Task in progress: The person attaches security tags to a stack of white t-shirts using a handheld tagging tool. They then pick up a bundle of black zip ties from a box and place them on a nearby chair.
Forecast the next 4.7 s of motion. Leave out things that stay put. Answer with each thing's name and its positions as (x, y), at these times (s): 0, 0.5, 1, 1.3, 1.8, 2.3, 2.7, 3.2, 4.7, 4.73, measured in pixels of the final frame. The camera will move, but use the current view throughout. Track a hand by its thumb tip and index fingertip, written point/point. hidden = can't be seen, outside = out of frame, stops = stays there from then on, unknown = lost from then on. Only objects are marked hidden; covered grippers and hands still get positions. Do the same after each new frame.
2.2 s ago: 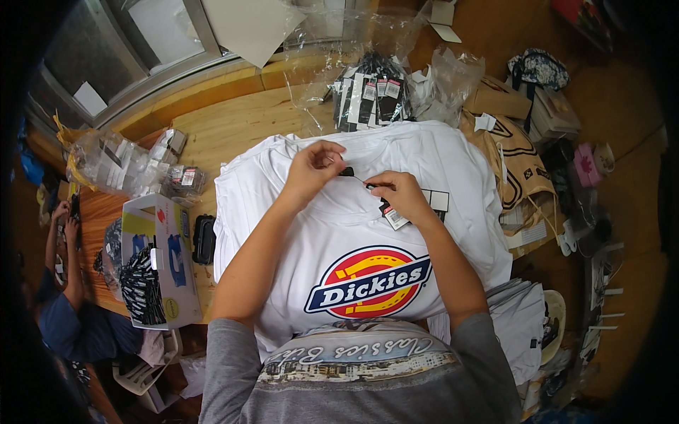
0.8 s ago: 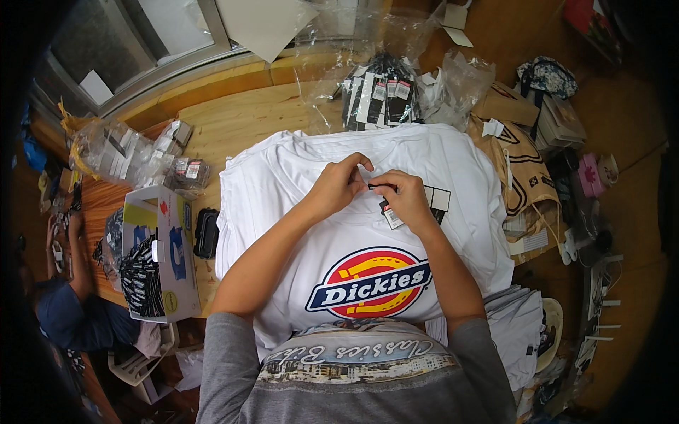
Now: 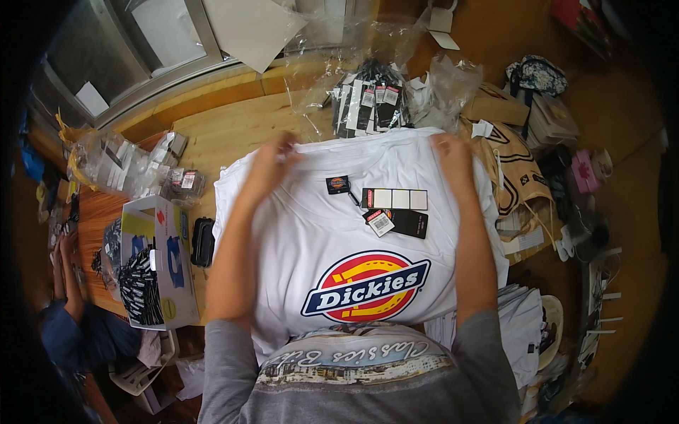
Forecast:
white Dickies t-shirt: (359, 238) (351, 240) (348, 240) (352, 286) (348, 288) (365, 279) (397, 271) (407, 324) (497, 351) (497, 350)
hang tag set with black string: (395, 211) (393, 211) (386, 229) hidden hidden hidden hidden hidden hidden hidden
left hand: (298, 157)/(293, 140) (217, 189)/(209, 176) (199, 186)/(192, 181) (168, 275)/(173, 267) (92, 268)/(91, 264) (393, 323)/(413, 277) (394, 248)/(396, 232) (398, 358)/(394, 358) (490, 333)/(497, 331) (496, 334)/(504, 332)
right hand: (434, 144)/(433, 140) (460, 137)/(466, 130) (497, 145)/(500, 136) (537, 206)/(532, 197) (453, 244)/(443, 236) (462, 232)/(459, 212) (478, 264)/(468, 218) (467, 371)/(467, 343) (499, 395)/(513, 397) (503, 390)/(517, 391)

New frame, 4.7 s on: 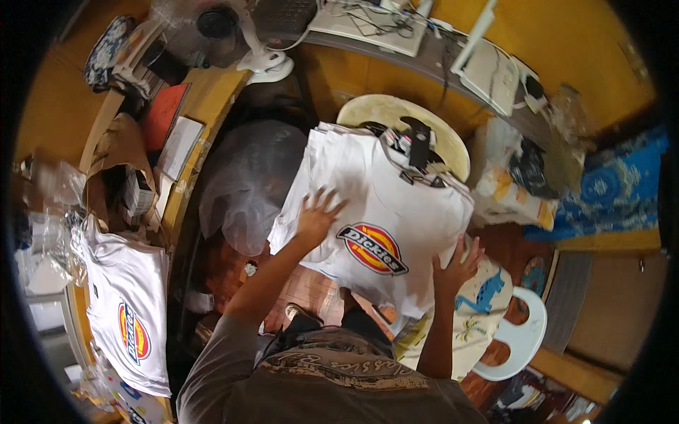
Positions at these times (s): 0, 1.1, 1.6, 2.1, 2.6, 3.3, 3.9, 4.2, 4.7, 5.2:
white Dickies t-shirt: (377, 220) (313, 245) (313, 245) (313, 245) (313, 245) (313, 245) (313, 245) hidden hidden hidden
stack of white t-shirts: (125, 313) (127, 314) (125, 311) (119, 309) (128, 297) (138, 292) (162, 273) (223, 288) (374, 219) (372, 214)
left hand: (332, 220)/(341, 206) (121, 363)/(132, 360) (109, 353)/(112, 338) (105, 361)/(113, 350) (112, 376)/(120, 368) (112, 374)/(120, 367) (90, 325)/(98, 314) (98, 291)/(114, 271) (278, 148)/(284, 151) (345, 192)/(345, 164)
right hand: (438, 255)/(461, 239) (138, 217)/(154, 217) unknown

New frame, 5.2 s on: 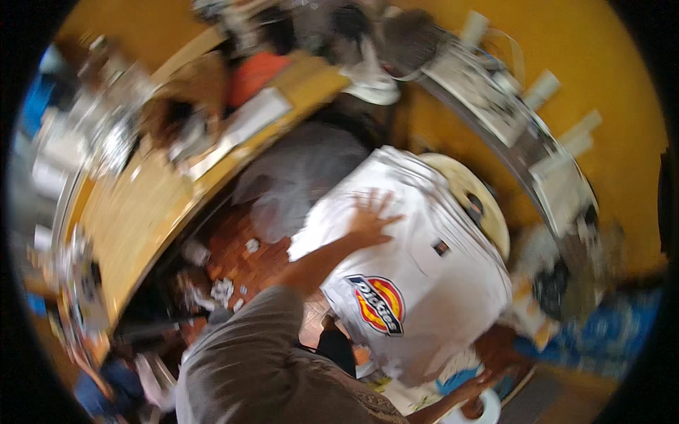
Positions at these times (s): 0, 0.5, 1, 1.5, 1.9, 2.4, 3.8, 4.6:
stack of white t-shirts: (403, 270) (399, 233) stops
open cardboard shoebox: (85, 302) (85, 302) (85, 302) (85, 302) (88, 307) (83, 285) (100, 248) (100, 248)
bundle of black string tags: (84, 317) (84, 317) (84, 317) (84, 317) (84, 317) (86, 303) (85, 271) (104, 261)
left hand: (392, 242)/(405, 218) (316, 308)/(322, 294) (210, 363)/(205, 354) (202, 361)/(198, 355) (123, 353)/(121, 352) (116, 335)/(109, 319) (107, 296)/(107, 298) (102, 276)/(100, 274)

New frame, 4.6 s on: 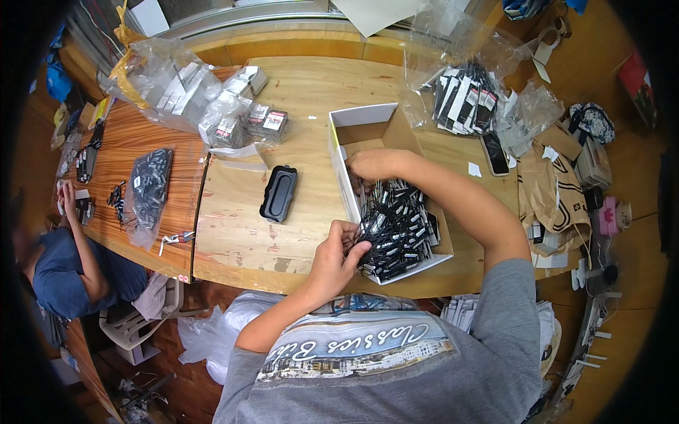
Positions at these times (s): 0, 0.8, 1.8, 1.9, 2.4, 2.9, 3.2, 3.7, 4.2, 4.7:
bundle of black string tags: (395, 228) (392, 229) (400, 231) (398, 231) (397, 238) (396, 237) (395, 237) (395, 251) (401, 245) (396, 242)
left hand: (366, 244)/(354, 230) (342, 220)/(335, 207) (366, 228)/(343, 210) (373, 249)/(344, 224) (367, 262)/(353, 264) (358, 264)/(352, 257) (370, 281)/(362, 265) (358, 263)/(343, 272) (382, 239)/(359, 245) (394, 243)/(365, 240)
right hand: (368, 185)/(356, 185) (377, 192)/(360, 202) (404, 155)/(384, 148) (426, 165)/(406, 156) (423, 252)/(421, 242) (388, 281)/(394, 268) (400, 272)/(396, 263) (413, 262)/(415, 256) (384, 256)/(395, 253) (391, 241)/(415, 228)

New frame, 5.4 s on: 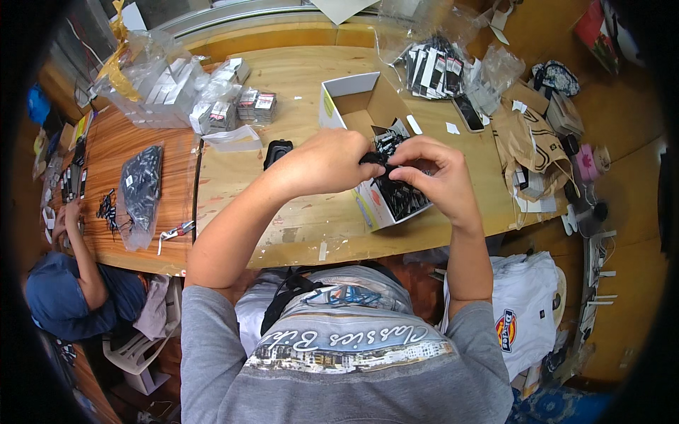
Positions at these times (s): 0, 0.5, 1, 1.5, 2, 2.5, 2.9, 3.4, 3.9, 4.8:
bundle of black string tags: (395, 175) (403, 192) (388, 179) (387, 178) (390, 184) (400, 178) (405, 180) (389, 178) (398, 174) (385, 175)
left hand: (375, 172)/(355, 166) (379, 169)/(366, 160) (315, 224)/(308, 216) (343, 162)/(335, 154) (362, 195)/(350, 199) (338, 181)/(331, 167) (372, 142)/(374, 137) (332, 183)/(334, 180) (327, 179)/(324, 182) (345, 193)/(345, 194)
right hand: (394, 175)/(393, 157) (365, 151)/(354, 136) (439, 148)/(432, 130) (451, 128)/(442, 123) (382, 165)/(386, 156) (391, 143)/(393, 139) (378, 127)/(372, 115) (427, 152)/(426, 147) (428, 140)/(427, 136) (398, 195)/(394, 192)

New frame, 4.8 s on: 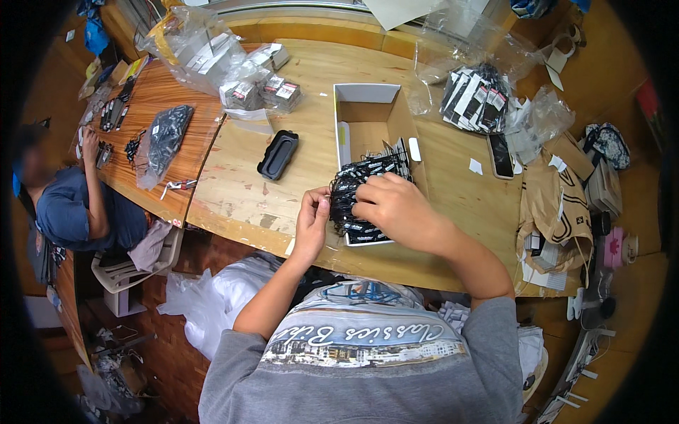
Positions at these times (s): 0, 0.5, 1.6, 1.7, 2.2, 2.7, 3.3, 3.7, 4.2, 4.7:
bundle of black string tags: (366, 193) (374, 192) (374, 195) (375, 195) (374, 197) (369, 196) (388, 193) (386, 193) (393, 197) (390, 198)
left hand: (324, 198)/(326, 200) (320, 201)/(324, 207) (336, 231)/(329, 218) (327, 235)/(321, 221) (299, 230)/(296, 213) (315, 186)/(323, 155) (361, 160)/(365, 155) (365, 166)/(370, 157) (369, 150)/(372, 147) (364, 133)/(367, 135)
right hand: (366, 217)/(363, 212) (335, 212)/(331, 202) (345, 236)/(333, 197) (340, 223)/(336, 205) (331, 230)/(328, 224) (331, 200)/(312, 184) (394, 174)/(403, 145) (397, 176)/(416, 165) (408, 187)/(428, 176) (433, 199)/(439, 187)

